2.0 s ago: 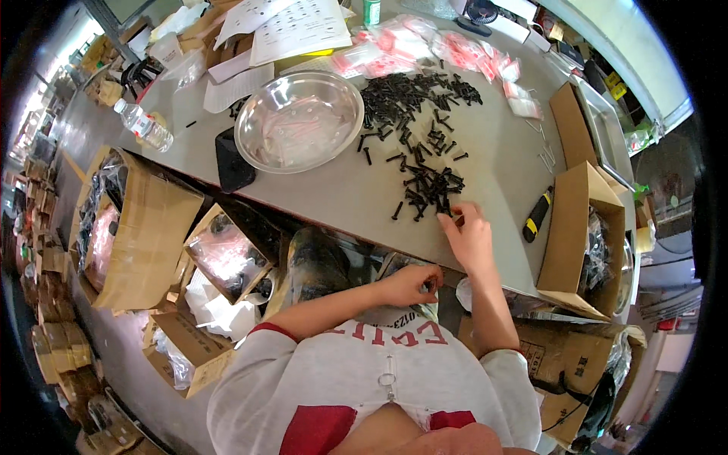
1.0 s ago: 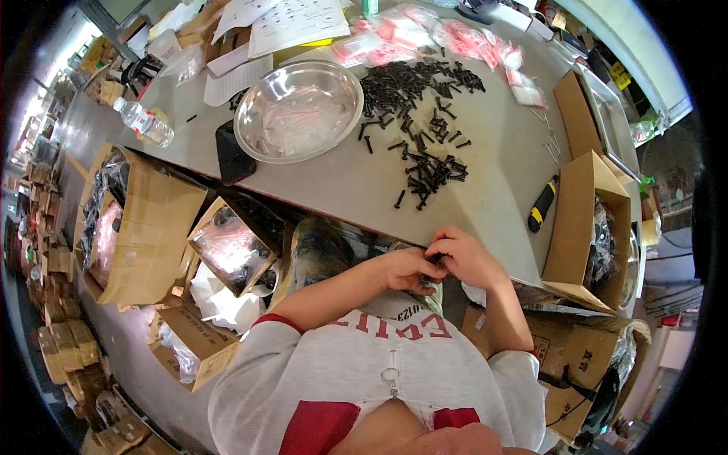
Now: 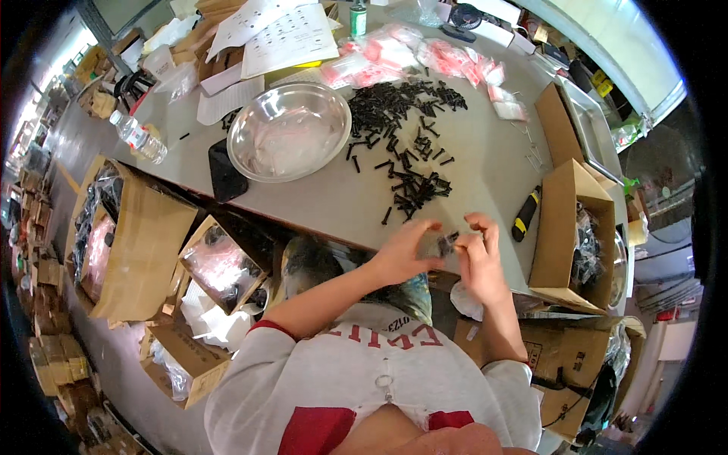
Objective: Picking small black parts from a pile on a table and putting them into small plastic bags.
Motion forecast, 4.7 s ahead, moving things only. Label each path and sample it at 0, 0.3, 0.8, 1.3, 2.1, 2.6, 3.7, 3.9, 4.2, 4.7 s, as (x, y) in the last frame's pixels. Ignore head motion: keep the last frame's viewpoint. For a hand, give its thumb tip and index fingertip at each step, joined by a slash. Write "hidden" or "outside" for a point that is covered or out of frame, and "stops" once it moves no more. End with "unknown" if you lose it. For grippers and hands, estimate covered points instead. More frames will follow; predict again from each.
small clear plastic bag: (446, 243) (445, 233) (445, 246) (446, 258) (557, 226) hidden hidden hidden hidden hidden
small clear plastic bag: hidden hidden hidden hidden hidden hidden (381, 208) (394, 236) (386, 244) (394, 251)
bunch of black screws: (446, 243) (445, 233) (441, 245) (444, 261) (557, 229) hidden hidden hidden hidden hidden
left hand: (437, 263)/(437, 224) (435, 252)/(435, 215) (436, 253)/(438, 236) (440, 253)/(439, 248) (350, 155)/(347, 147) (298, 137)/(292, 137) (384, 216)/(380, 211) (387, 243)/(388, 245) (381, 243)/(378, 248) (382, 253)/(382, 248)
right hand: (452, 252)/(454, 242) (456, 237)/(456, 225) (448, 251)/(454, 245) (452, 261)/(455, 254) (570, 241)/(572, 243) (514, 239)/(520, 237) (402, 238)/(407, 227) (401, 240)/(402, 235) (386, 254)/(389, 242) (396, 251)/(392, 245)

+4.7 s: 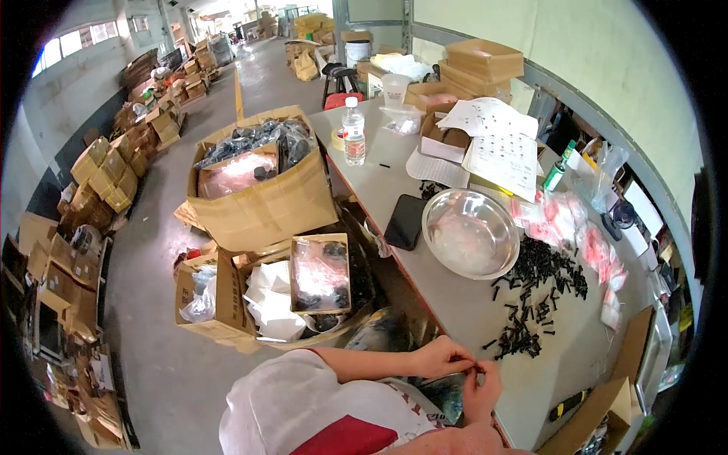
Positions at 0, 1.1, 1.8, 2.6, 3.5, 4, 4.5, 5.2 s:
small clear plastic bag: (475, 370) (471, 371) (460, 373) (454, 373) (464, 396) (453, 401) (447, 404) (446, 393)
left hand: (468, 365)/(470, 362) (464, 370)/(463, 366) (453, 369)/(447, 371) (449, 386)/(463, 364) (471, 402)/(470, 401) (450, 419)/(458, 406) (444, 421)/(451, 410) (445, 413)/(448, 403)
right hand: (475, 371)/(478, 365) (471, 373)/(474, 371) (462, 382)/(462, 374) (457, 391)/(449, 378) (482, 390)/(480, 379) (495, 345)/(509, 340) (496, 349)/(501, 340) (500, 346)/(505, 335)

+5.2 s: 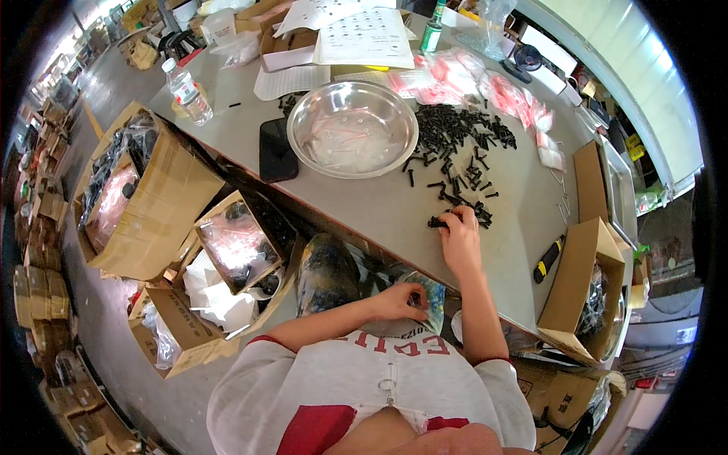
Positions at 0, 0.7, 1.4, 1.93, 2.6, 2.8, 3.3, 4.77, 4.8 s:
small clear plastic bag: (415, 299) (419, 288) (430, 288) (455, 268) (466, 246) (462, 248) (471, 252) (474, 264) (475, 266)
bunch of black screws: (439, 222) (436, 252) (432, 285) (453, 267) (461, 250) (461, 249) (468, 254) (471, 267) (471, 267)
left hand: (426, 320)/(424, 308) (432, 296)/(429, 292) (433, 297)/(440, 289) (461, 297)/(486, 254) (455, 269)/(467, 231) (452, 261)/(464, 228) (465, 266)/(476, 231) (467, 249)/(466, 241) (469, 251)/(467, 243)
right hand: (445, 229)/(445, 216) (440, 260)/(436, 244) (438, 286)/(429, 278) (456, 283)/(453, 271) (468, 259)/(471, 255) (471, 257)/(474, 253) (477, 252)/(481, 248) (482, 265)/(485, 263) (479, 266)/(483, 264)

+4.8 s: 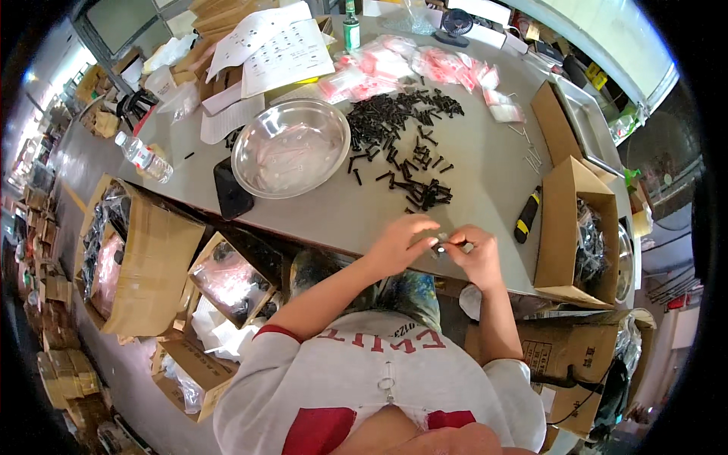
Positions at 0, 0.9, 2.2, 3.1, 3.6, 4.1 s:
small clear plastic bag: (444, 246) (512, 247) hidden hidden hidden hidden
small clear plastic bag: hidden hidden (392, 263) (396, 273) (385, 284) (396, 281)
bunch of black screws: (440, 248) (512, 249) hidden hidden hidden hidden
left hand: (431, 233)/(428, 225) (412, 220)/(409, 209) (392, 270)/(397, 273) (389, 277)/(388, 275) (385, 256)/(390, 266) (403, 289)/(399, 259)
right hand: (449, 245)/(453, 241) (529, 253)/(534, 256) (400, 268)/(400, 261) (403, 270)/(396, 266) (400, 308)/(394, 292) (408, 293)/(393, 288)

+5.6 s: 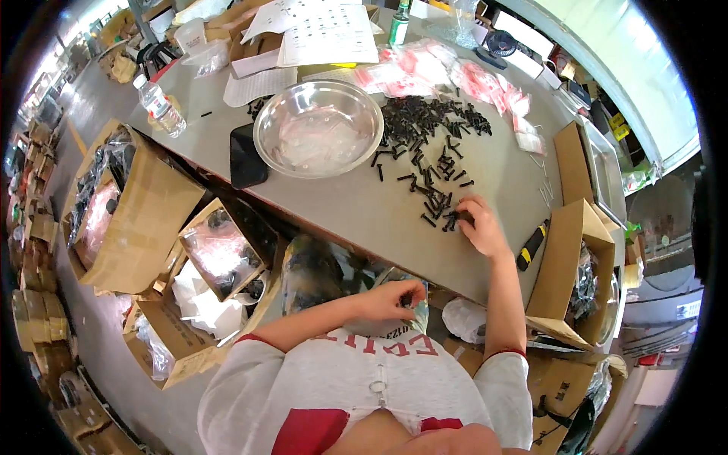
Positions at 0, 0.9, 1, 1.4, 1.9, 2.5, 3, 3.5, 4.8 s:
small clear plastic bag: (407, 300) (409, 294) (409, 294) (415, 294) (415, 297) (433, 253) (429, 245) (427, 244) (566, 292)
bunch of black screws: (457, 218) (460, 233) (459, 233) (453, 241) (420, 291) (430, 253) (426, 247) (425, 245) (566, 294)
left hand: (413, 320)/(421, 303) (419, 310)/(421, 301) (419, 310)/(420, 302) (421, 313)/(422, 305) (425, 306)/(435, 297) (438, 272)/(453, 243) (431, 260)/(447, 228) (429, 256)/(436, 226) (334, 129)/(331, 122)
right hand: (465, 222)/(459, 207) (463, 243)/(460, 226) (460, 242)/(464, 221) (459, 249)/(450, 230) (429, 296)/(420, 286) (441, 268)/(440, 257) (437, 255)/(437, 244) (439, 253)/(442, 246) (562, 277)/(563, 281)

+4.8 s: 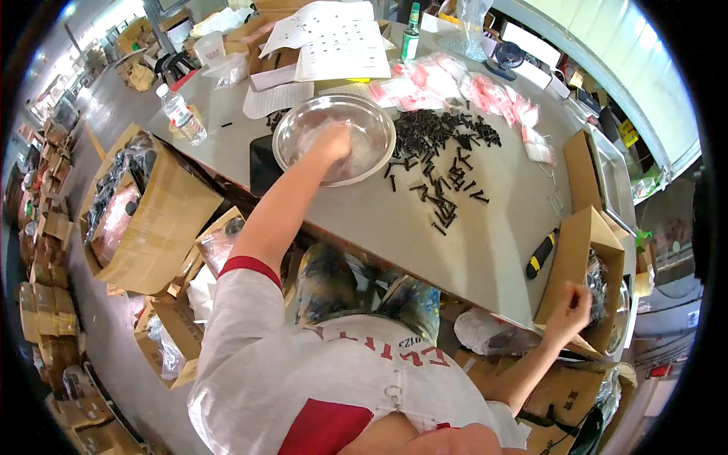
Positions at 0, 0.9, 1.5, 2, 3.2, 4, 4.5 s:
small clear plastic bag: hidden (347, 142) (417, 255) (414, 282) (398, 284) (398, 287) (406, 297)
bunch of black screws: hidden hidden hidden hidden hidden (444, 223) (461, 224)
left hand: (351, 142)/(348, 134) (350, 147)/(342, 142) (401, 271)/(401, 274) (405, 275)/(403, 279) (395, 250)/(396, 268) (408, 297)/(400, 281) (412, 312)/(406, 295)
right hand: (571, 284)/(571, 289) (468, 271)/(472, 266) (426, 271)/(432, 263) (409, 286)/(411, 271) (413, 307)/(410, 296) (446, 232)/(448, 220) (468, 232)/(462, 212)

